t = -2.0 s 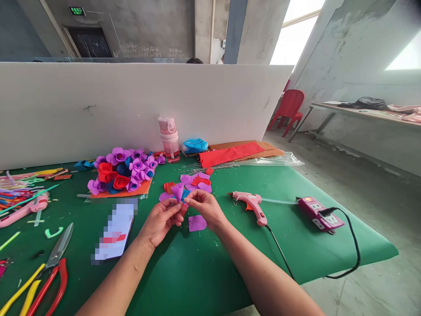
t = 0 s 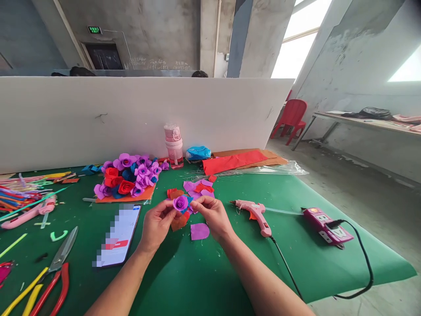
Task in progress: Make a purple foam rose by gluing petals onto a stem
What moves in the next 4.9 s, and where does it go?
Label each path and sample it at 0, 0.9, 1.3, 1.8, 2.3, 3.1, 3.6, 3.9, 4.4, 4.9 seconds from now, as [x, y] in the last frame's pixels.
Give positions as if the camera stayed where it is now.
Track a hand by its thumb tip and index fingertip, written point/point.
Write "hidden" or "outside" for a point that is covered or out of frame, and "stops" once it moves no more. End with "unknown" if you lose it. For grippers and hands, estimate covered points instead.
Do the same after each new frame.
purple foam rose on stem: [181, 204] [170, 193] [168, 192] [167, 199] [169, 214] [166, 212] [187, 221] [196, 230] [197, 230] [198, 234]
pink hot glue gun with black cord: [254, 212] [254, 212] [254, 212] [254, 212] [254, 212] [254, 212] [255, 215] [255, 211] [244, 225] [217, 254]
purple foam petal: hidden hidden hidden hidden [196, 204] [194, 218] [200, 238] [200, 238] [194, 256] [194, 259]
left hand: [182, 209]/[181, 207] [178, 206]/[175, 205] [176, 206]/[173, 205] [175, 215]/[172, 214] [179, 228]/[178, 228] [181, 228]/[179, 226] [196, 247]/[193, 244] [200, 250]/[194, 251] [193, 250]/[190, 255] [191, 251]/[189, 260]
right hand: [190, 203]/[193, 208] [202, 201]/[204, 210] [217, 204]/[218, 209] [220, 199]/[218, 202] [198, 207]/[197, 198] [202, 220]/[205, 217] [258, 216]/[259, 224] [259, 224]/[266, 227] [253, 230]/[246, 236] [228, 270]/[224, 271]

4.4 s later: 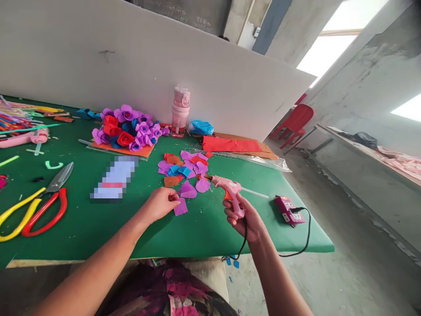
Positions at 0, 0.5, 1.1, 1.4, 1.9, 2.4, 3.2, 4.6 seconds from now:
pink hot glue gun with black cord: [230, 190] [198, 203] [191, 204] [190, 205] [189, 205] [188, 206] [193, 205] [202, 199]
right hand: [236, 194]/[228, 198] [209, 215]/[205, 217] [203, 216]/[198, 214] [203, 216]/[197, 210] [201, 216]/[196, 209] [200, 218]/[194, 210] [203, 217]/[199, 215] [211, 209]/[203, 205]

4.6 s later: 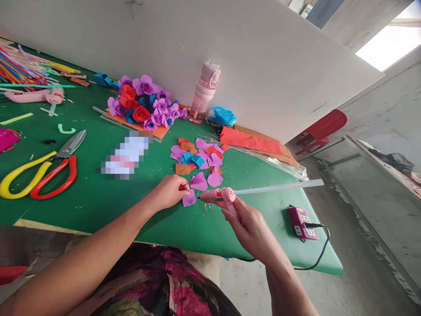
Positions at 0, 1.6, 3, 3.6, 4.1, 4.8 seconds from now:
purple foam rose on stem: [199, 182] [199, 182] [195, 162] [192, 147] [194, 133] [206, 143]
pink hot glue gun with black cord: [220, 197] [217, 200] [246, 185] [249, 189] stops
purple foam petal: [189, 198] [188, 198] [198, 186] [190, 158] [208, 150] [216, 149]
left hand: [189, 192]/[186, 197] [188, 192]/[185, 197] [197, 181]/[189, 180] [198, 154]/[193, 153] [191, 142]/[188, 145] [202, 151]/[200, 153]
right hand: [225, 209]/[216, 201] [221, 215]/[215, 210] [251, 186]/[254, 195] [192, 154]/[189, 159] [212, 152]/[209, 156] [219, 151]/[216, 154]

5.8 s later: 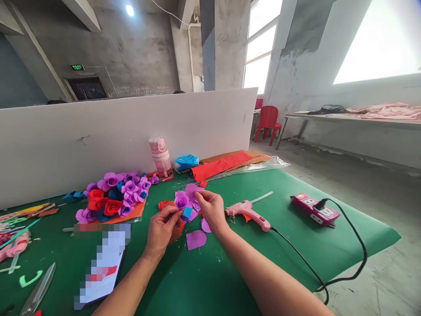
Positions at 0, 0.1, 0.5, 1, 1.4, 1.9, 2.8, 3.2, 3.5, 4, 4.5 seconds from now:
left hand: [184, 211]/[184, 214] [185, 211]/[184, 214] [189, 213]/[187, 215] [187, 211]/[185, 215] [186, 211]/[185, 215] [186, 212]/[184, 214] [184, 211]/[183, 212] [185, 212]/[184, 212] [186, 212]/[186, 209] [174, 206]/[176, 207] [177, 208]/[176, 208]
right hand: [196, 193]/[191, 200] [194, 195]/[191, 203] [191, 197]/[188, 207] [188, 200]/[184, 208] [187, 201]/[183, 210] [186, 201]/[183, 210] [183, 210]/[178, 205] [178, 212]/[178, 203] [180, 209]/[181, 201] [179, 212]/[179, 204] [180, 212]/[180, 205]

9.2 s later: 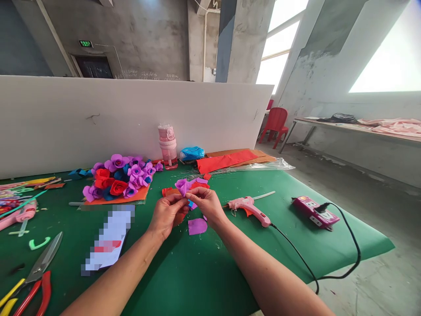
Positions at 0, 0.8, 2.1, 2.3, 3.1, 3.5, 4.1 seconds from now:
right hand: [185, 194]/[187, 196] [185, 193]/[185, 193] [184, 195]/[186, 196] [188, 190]/[186, 194] [183, 196]/[181, 195] [203, 179]/[193, 183] [196, 183]/[199, 193]

